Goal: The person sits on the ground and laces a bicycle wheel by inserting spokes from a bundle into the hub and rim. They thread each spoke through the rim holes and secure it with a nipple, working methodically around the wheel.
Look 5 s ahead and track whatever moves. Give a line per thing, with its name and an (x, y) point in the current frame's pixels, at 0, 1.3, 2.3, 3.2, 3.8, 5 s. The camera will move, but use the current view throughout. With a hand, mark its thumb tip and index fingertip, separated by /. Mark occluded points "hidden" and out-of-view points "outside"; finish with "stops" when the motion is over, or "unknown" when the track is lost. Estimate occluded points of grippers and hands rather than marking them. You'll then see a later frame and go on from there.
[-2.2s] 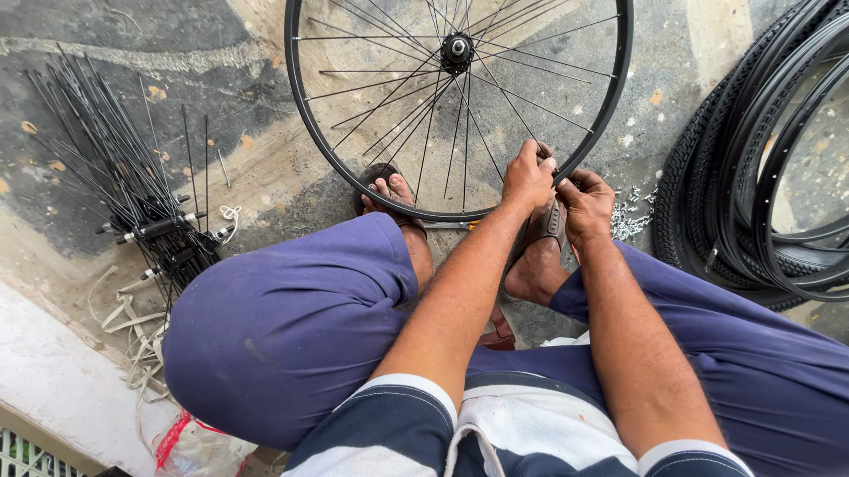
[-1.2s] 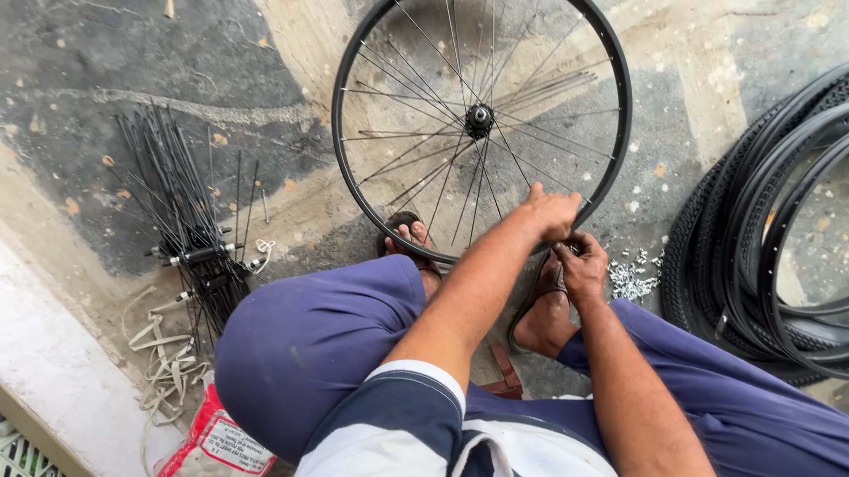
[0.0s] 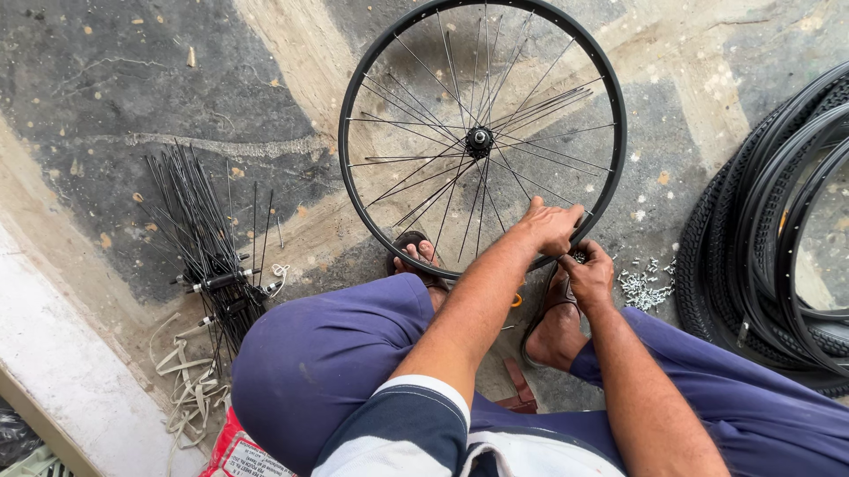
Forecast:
black spoked bicycle wheel: (480, 140) (477, 141) (490, 128) (539, 135) (515, 111) (515, 108)
left hand: (558, 244)/(573, 224) (573, 247)/(559, 233) (538, 131)/(525, 106) (664, 105)/(655, 34) (613, 201)/(634, 188) (494, 160)/(508, 138)
right hand: (561, 255)/(569, 250) (592, 232)/(589, 234) (733, 143)/(683, 174) (534, 189)/(530, 177) (502, 180)/(503, 158) (495, 168)/(505, 181)

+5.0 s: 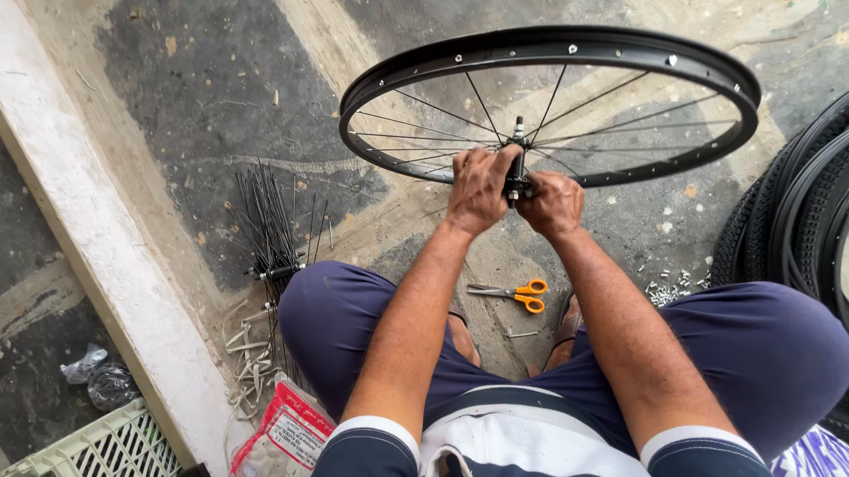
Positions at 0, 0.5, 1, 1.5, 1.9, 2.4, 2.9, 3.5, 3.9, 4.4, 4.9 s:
black spoked bicycle wheel: (531, 126) (551, 127) (504, 149) (507, 157) stops
left hand: (509, 170)/(518, 149) (526, 171)/(545, 155) (516, 142)/(522, 141) (502, 146)/(506, 150) (510, 185)/(480, 177) (516, 204)/(493, 186) (515, 200)/(494, 184) (507, 194)/(501, 195) (509, 195)/(500, 198) (509, 197)/(500, 198) (494, 188)/(491, 185)
right hand: (518, 182)/(527, 193) (538, 200)/(550, 207) (545, 218)/(558, 228) (507, 261)/(531, 271) (508, 260)/(538, 263) (522, 180)/(529, 180) (522, 182)/(529, 179) (509, 196)/(514, 199) (521, 201)/(525, 204) (530, 200)/(540, 193) (508, 212)/(506, 210)

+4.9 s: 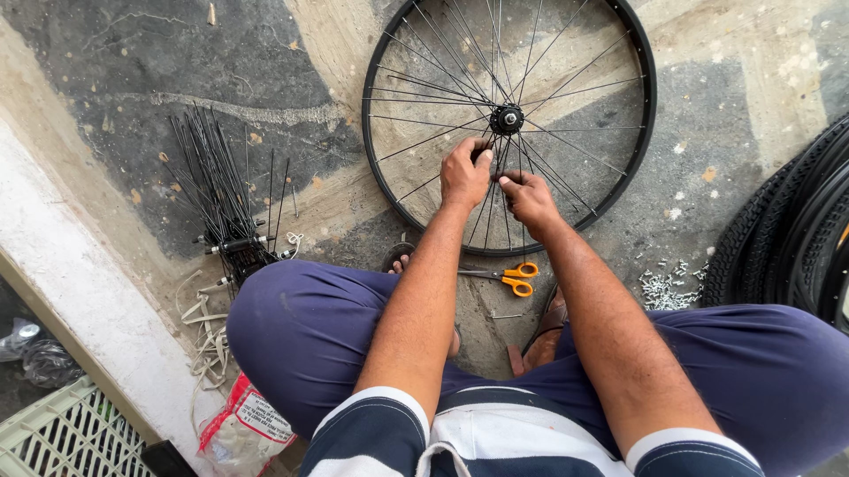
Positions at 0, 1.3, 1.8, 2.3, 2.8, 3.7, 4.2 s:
black spoked bicycle wheel: (507, 119) (510, 118) (509, 116) (505, 114) (500, 117) (494, 112) (460, 121)
left hand: (488, 151)/(484, 147) (489, 157)/(481, 146) (507, 177)/(502, 182) (531, 184)/(512, 186) (528, 187)/(508, 190) (535, 208)/(519, 200) (534, 227)/(521, 222)
right hand: (502, 180)/(498, 176) (491, 183)/(492, 185) (508, 190)/(511, 191) (580, 209)/(602, 215) (602, 208)/(608, 211) (598, 202)/(605, 206) (580, 189)/(586, 198)

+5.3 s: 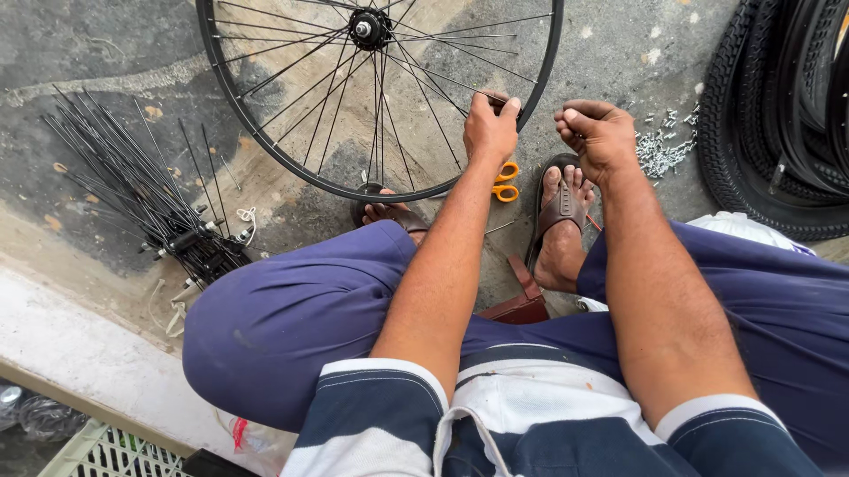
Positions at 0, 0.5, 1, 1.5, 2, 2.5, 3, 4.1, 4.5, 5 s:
black spoked bicycle wheel: (371, 29) (378, 26) (387, 23) (388, 24) (387, 25) (387, 26) (374, 19) (370, 26) stops
left hand: (516, 102)/(501, 101) (518, 92)/(506, 97) (523, 93)/(511, 95) (523, 96)/(511, 97) (523, 97)/(512, 97) (523, 98)/(511, 99) (519, 93)/(514, 79) (514, 103)/(511, 105) (512, 110)/(514, 109) (515, 107)/(508, 115)
right hand: (568, 113)/(567, 105) (556, 112)/(555, 112) (552, 107)/(562, 110) (544, 115)/(545, 111) (541, 113)/(541, 109) (539, 115)/(542, 111) (528, 109)/(525, 103) (522, 117)/(521, 108) (523, 118)/(521, 108) (519, 125)/(519, 109)

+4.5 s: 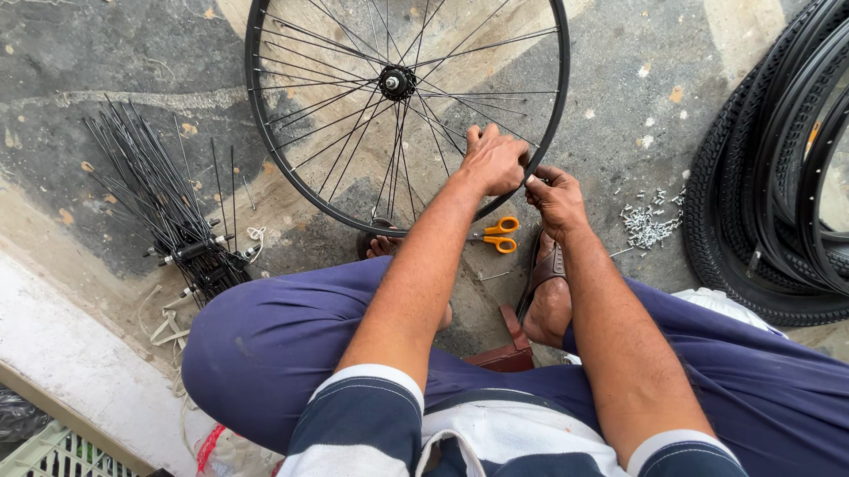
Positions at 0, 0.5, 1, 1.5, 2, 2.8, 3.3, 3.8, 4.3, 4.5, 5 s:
black spoked bicycle wheel: (398, 82) (397, 83) (397, 86) (396, 87) (395, 87) (394, 87) (395, 84) (391, 77) (388, 67) (395, 89) (412, 92)
left hand: (518, 170)/(519, 170) (520, 168)/(513, 174) (516, 172)/(513, 172) (507, 176)/(513, 175) (507, 174)/(515, 171) (509, 173)/(511, 171) (508, 143)/(503, 136) (449, 150)/(442, 150) (480, 176)/(466, 173) (510, 170)/(492, 163) (528, 164)/(514, 159)
right hand: (526, 178)/(526, 169) (522, 184)/(524, 170) (536, 185)/(528, 173) (532, 184)/(524, 174) (532, 189)/(523, 176) (533, 189)/(524, 175) (533, 186)/(523, 173) (528, 177)/(520, 170) (534, 138)/(527, 154) (556, 131)/(546, 143) (569, 178)/(568, 173)

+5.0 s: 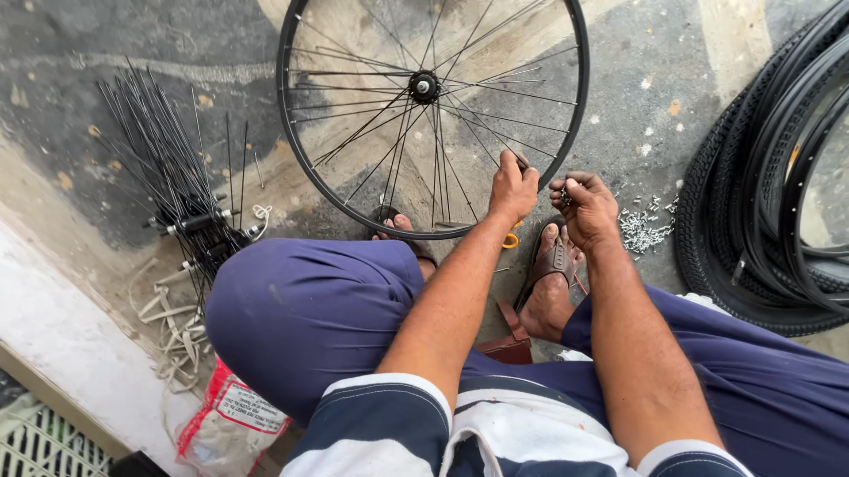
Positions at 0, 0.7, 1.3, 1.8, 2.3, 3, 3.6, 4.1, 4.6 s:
right hand: (570, 181)/(570, 176) (553, 195)/(554, 187) (541, 189)/(544, 182) stops

